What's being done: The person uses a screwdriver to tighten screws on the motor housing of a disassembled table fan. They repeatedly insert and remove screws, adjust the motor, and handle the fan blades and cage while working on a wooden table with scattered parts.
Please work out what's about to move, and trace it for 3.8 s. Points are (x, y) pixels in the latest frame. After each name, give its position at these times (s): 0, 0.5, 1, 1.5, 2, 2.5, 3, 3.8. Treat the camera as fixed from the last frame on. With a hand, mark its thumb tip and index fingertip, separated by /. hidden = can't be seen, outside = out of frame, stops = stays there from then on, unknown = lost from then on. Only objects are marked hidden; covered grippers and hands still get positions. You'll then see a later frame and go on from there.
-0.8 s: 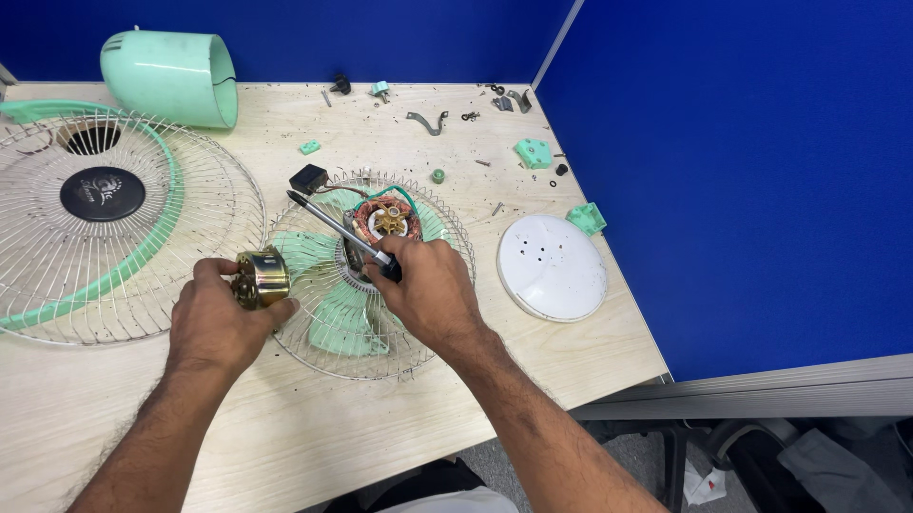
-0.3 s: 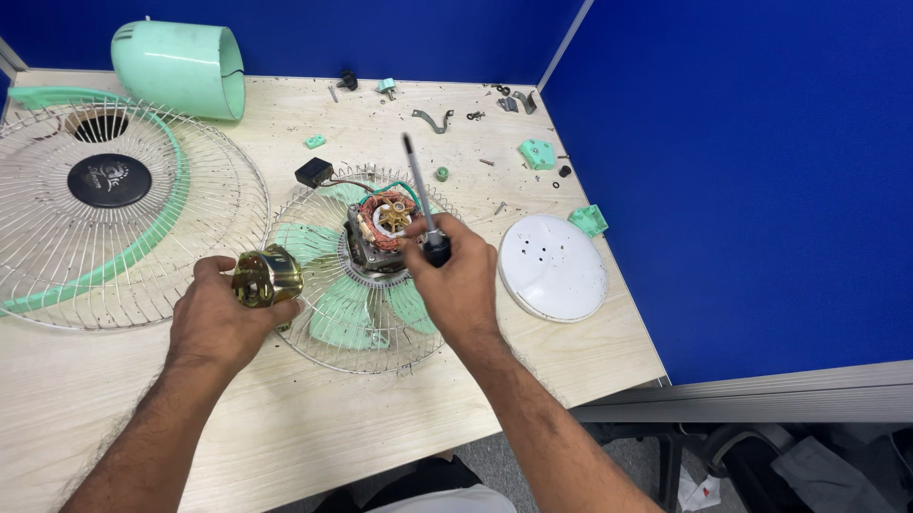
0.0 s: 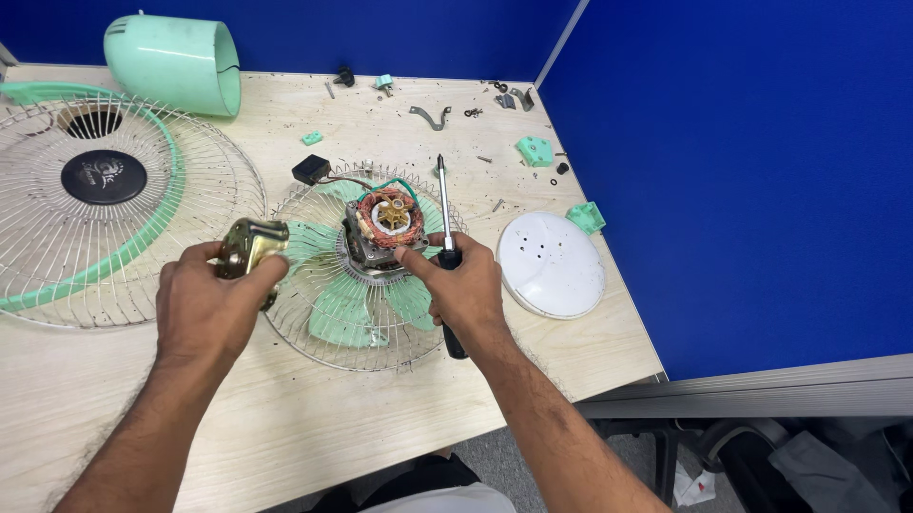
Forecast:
black-handled screwdriver: (449, 256) (436, 262) (439, 263) (453, 271) (449, 267) (456, 265) (446, 248) (433, 244)
brass-colored motor end cover: (253, 252) (256, 279) (271, 288) (234, 277) stops
left hand: (284, 273)/(217, 256) (303, 308)/(201, 273) (298, 288)/(252, 266) (355, 249)/(345, 266) (353, 249)/(352, 259) (345, 233)/(344, 238) (351, 202)/(346, 236) (363, 201)/(354, 228)
right hand: (400, 253)/(427, 250) (380, 249)/(420, 265) (389, 258)/(420, 262) (425, 241)/(429, 264) (417, 245)/(420, 264) (420, 244)/(431, 264) (424, 202)/(426, 244) (413, 202)/(416, 240)

